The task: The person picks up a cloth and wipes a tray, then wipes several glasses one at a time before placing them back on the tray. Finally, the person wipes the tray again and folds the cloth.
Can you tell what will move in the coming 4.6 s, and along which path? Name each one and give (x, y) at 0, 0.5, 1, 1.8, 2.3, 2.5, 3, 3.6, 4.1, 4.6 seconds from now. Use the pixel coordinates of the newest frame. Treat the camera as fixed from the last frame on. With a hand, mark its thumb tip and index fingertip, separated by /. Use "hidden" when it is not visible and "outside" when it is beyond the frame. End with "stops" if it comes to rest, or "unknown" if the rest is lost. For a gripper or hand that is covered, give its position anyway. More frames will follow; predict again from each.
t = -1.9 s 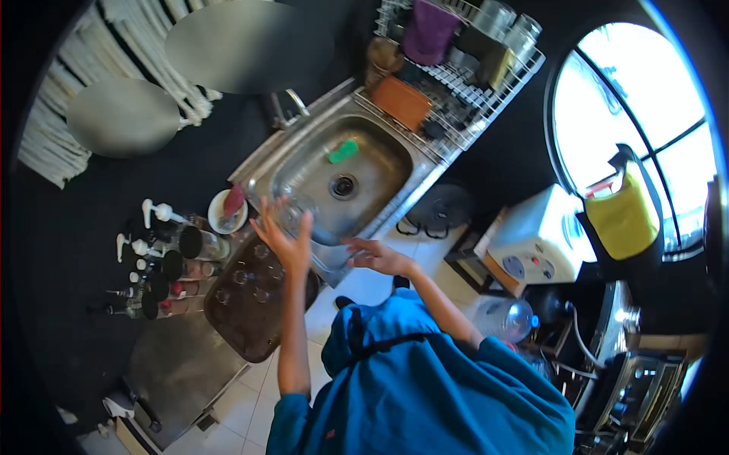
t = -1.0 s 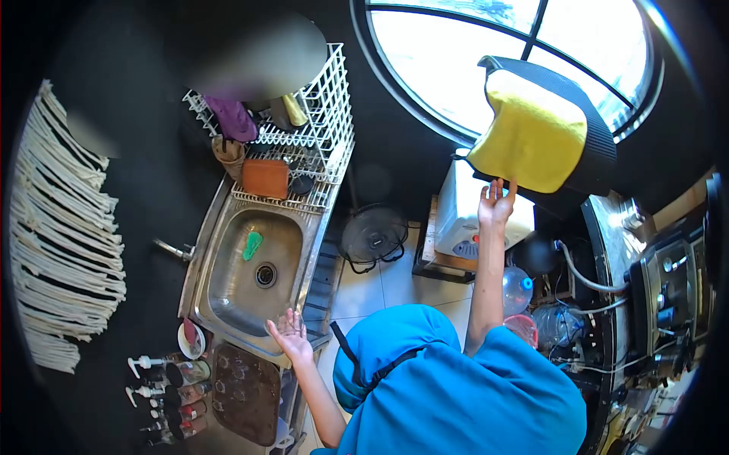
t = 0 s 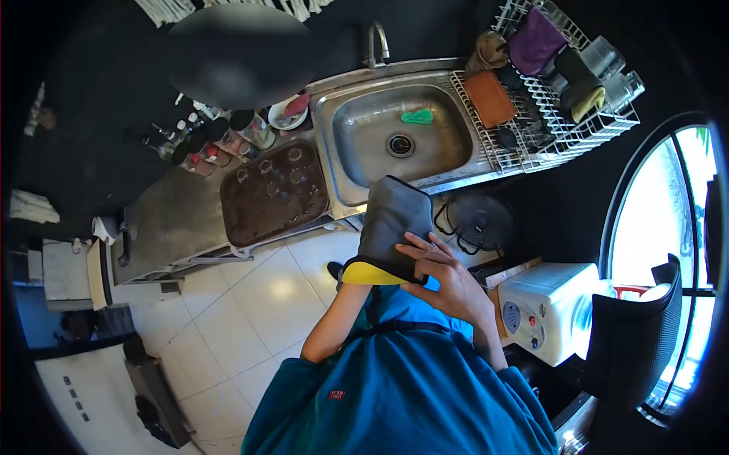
yellow and grey cloth: (390, 233) (317, 232) (269, 255) (209, 260) (249, 291) (250, 296) (180, 211) (192, 220) (183, 217) (199, 217)
left hand: (388, 223)/(397, 208) (325, 223)/(318, 206) (247, 251)/(244, 229) (175, 271)/(178, 265) (213, 289)/(229, 283) (215, 280)/(237, 280) (161, 225)/(177, 210) (158, 201)/(167, 208) (149, 214)/(168, 204) (161, 236)/(192, 205)
right hand: (408, 288)/(427, 286) (353, 253)/(335, 222) (217, 227)/(235, 196) (176, 274)/(182, 247) (201, 296)/(193, 267) (189, 293)/(179, 275) (153, 222)/(158, 189) (148, 232)/(171, 226) (148, 247)/(158, 230) (175, 219)/(177, 213)

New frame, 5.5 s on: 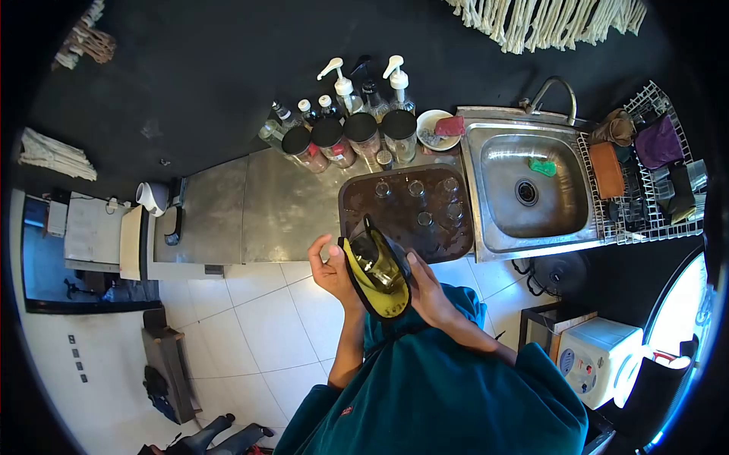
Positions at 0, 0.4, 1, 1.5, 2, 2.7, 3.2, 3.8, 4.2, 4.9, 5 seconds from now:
yellow and grey cloth: (376, 273) (402, 261) (415, 266) (408, 240) (389, 247) (418, 239) (400, 248) (377, 261) (377, 262) (395, 261) (394, 260)
clear drinking glass: (377, 262) (403, 262) (413, 264) (424, 247) (427, 232) (435, 233) (386, 263) (394, 253) (399, 247) (408, 232) (408, 229)
left hand: (333, 245)/(331, 233) (355, 256)/(349, 225) (411, 288)/(410, 271) (412, 252)/(394, 230) (368, 304)/(342, 240) (399, 257)/(418, 248) unknown
right hand: (409, 256)/(394, 243) (424, 249)/(404, 229) (427, 235)/(404, 227) (437, 231)/(423, 207) (423, 247)/(427, 212) (443, 228)/(433, 213) (392, 280)/(407, 232) (421, 248)/(427, 236) (408, 260)/(411, 229) (429, 238)/(417, 228) (434, 237)/(418, 233)

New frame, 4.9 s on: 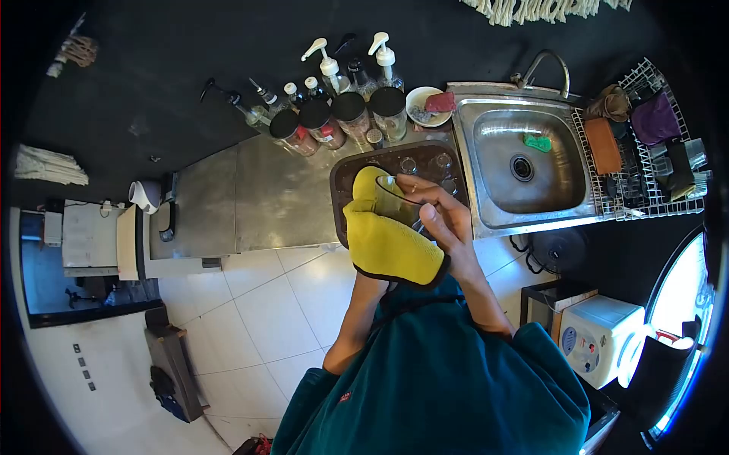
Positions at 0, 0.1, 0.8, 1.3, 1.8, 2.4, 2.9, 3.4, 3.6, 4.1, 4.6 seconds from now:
yellow and grey cloth: (387, 237) (386, 236) (361, 238) (370, 239) (384, 244) (338, 238) (370, 259) (348, 255) (309, 252) (363, 265) (363, 257)
clear drinking glass: (399, 205) (398, 202) (409, 204) (415, 211) (429, 231) (421, 206) (413, 222) (405, 222) (416, 213) (395, 230) (392, 222)
left hand: (386, 220)/(381, 194) (382, 217)/(381, 194) (383, 247)/(365, 218) (383, 244)/(369, 209) (407, 280)/(406, 227) (412, 248)/(388, 206) (384, 274)/(362, 236) (354, 259)/(333, 217) (346, 276)/(324, 229) (392, 276)/(375, 228) (384, 244)/(366, 224)
right hand: (421, 209)/(408, 200) (426, 207)/(410, 205) (451, 198)/(423, 223) (441, 214)/(445, 168) (423, 242)/(444, 161) (441, 222)/(431, 174) (420, 251)/(419, 189) (407, 260)/(413, 198) (430, 235)/(432, 181) (426, 268)/(403, 231) (417, 246)/(411, 198)

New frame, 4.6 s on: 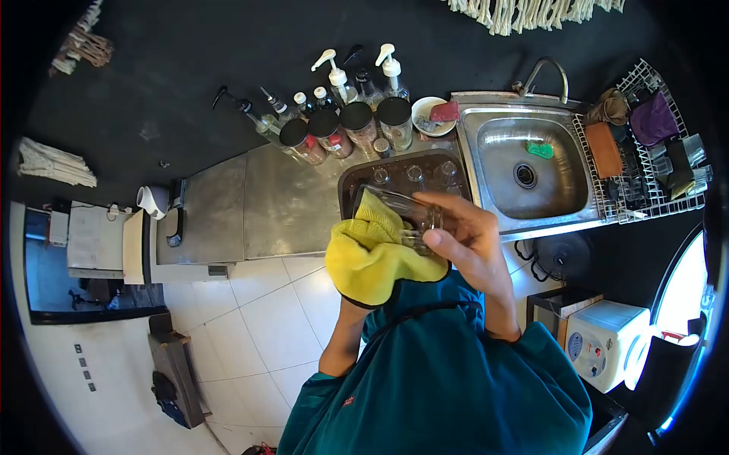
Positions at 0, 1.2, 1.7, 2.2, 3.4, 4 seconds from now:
yellow and grey cloth: (374, 253) (372, 248) (384, 258) (382, 248) (389, 254) (370, 253)
clear drinking glass: (401, 218) (408, 214) (414, 227) (429, 224) (419, 225) (408, 231)
left hand: (394, 240)/(377, 221) (384, 245)/(370, 226) (397, 268)/(397, 234) (409, 260)/(389, 222) (416, 256)/(393, 221) (367, 257)/(364, 222)
right hand: (425, 239)/(419, 195) (421, 249)/(425, 197) (443, 254)/(416, 218) (423, 275)/(432, 196) (425, 259)/(427, 193) (429, 268)/(427, 212)

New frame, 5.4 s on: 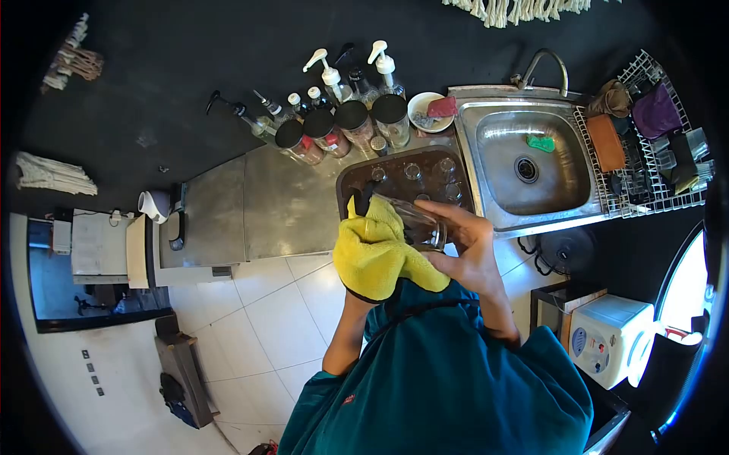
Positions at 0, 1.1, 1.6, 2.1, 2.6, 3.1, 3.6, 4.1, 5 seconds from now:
yellow and grey cloth: (377, 250) (375, 250) (322, 237) (363, 241) (365, 243) (346, 255) (306, 259) (260, 226) (239, 235)
clear drinking glass: (409, 224) (407, 240) (391, 230) (394, 255) (378, 243) (348, 239) (283, 222) (241, 197) (282, 183)
left hand: (406, 251)/(392, 226) (398, 262)/(392, 230) (347, 254)/(342, 225) (370, 238)/(377, 215) (364, 236)/(379, 220) (333, 242)/(349, 227) (305, 245)/(314, 230) (258, 216)/(274, 207) (254, 246)/(242, 228)
right hand: (416, 259)/(418, 202) (416, 269)/(411, 218) (403, 273)/(406, 204) (393, 287)/(398, 217) (383, 265)/(373, 215) (363, 261)/(350, 214) (295, 246)/(293, 203) (245, 223)/(250, 186) (292, 197)/(304, 175)

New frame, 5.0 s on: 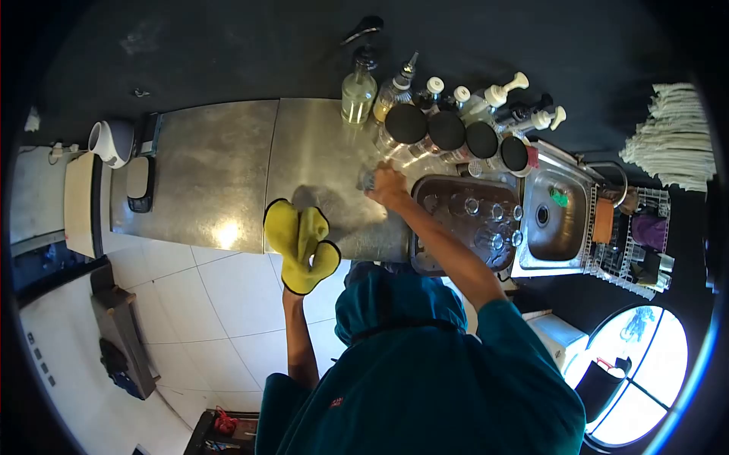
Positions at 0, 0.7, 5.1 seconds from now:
yellow and grey cloth: (301, 245) (256, 300) hidden
clear drinking glass: (431, 202) (467, 206) (559, 323)
left hand: (326, 263)/(308, 236) (351, 268)/(328, 251) unknown
right hand: (365, 194)/(382, 168) (450, 215)/(461, 196) (572, 352)/(588, 319)

